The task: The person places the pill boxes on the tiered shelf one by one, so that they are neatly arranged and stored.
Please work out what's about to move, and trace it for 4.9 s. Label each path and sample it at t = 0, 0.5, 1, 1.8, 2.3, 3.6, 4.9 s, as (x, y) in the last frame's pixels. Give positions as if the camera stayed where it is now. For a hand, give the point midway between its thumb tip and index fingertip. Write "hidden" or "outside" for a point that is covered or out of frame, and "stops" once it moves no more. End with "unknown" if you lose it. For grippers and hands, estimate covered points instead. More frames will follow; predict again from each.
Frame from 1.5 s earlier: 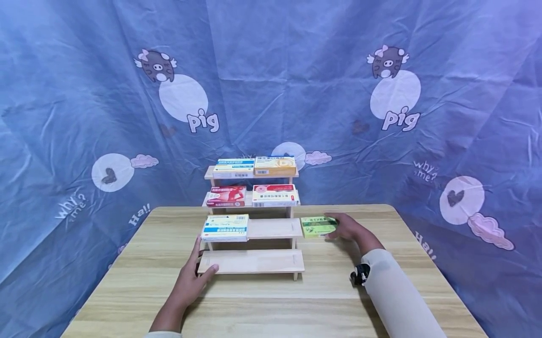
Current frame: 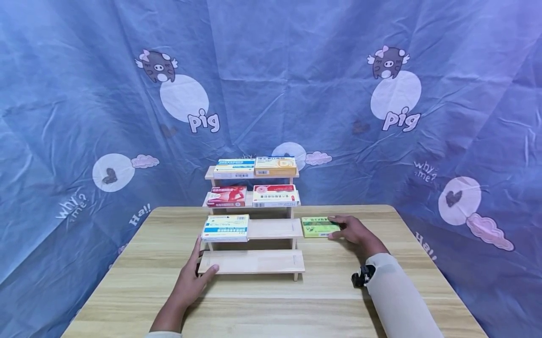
green pill box: (321, 226) (322, 223) (322, 220) (326, 216) (325, 216) (323, 221) (305, 224)
right hand: (337, 228) (339, 225) (340, 223) (343, 220) (343, 221) (342, 226) (324, 229)

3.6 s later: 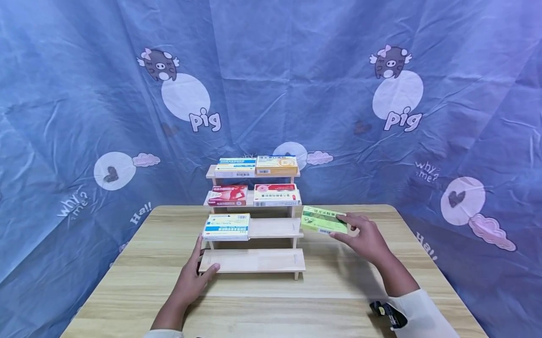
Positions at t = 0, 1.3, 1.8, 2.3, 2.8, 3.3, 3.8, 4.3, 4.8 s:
green pill box: (324, 221) (306, 224) (298, 224) (291, 223) (285, 223) (280, 224) stops
right hand: (343, 226) (325, 229) (317, 229) (309, 228) (303, 227) (298, 227) stops

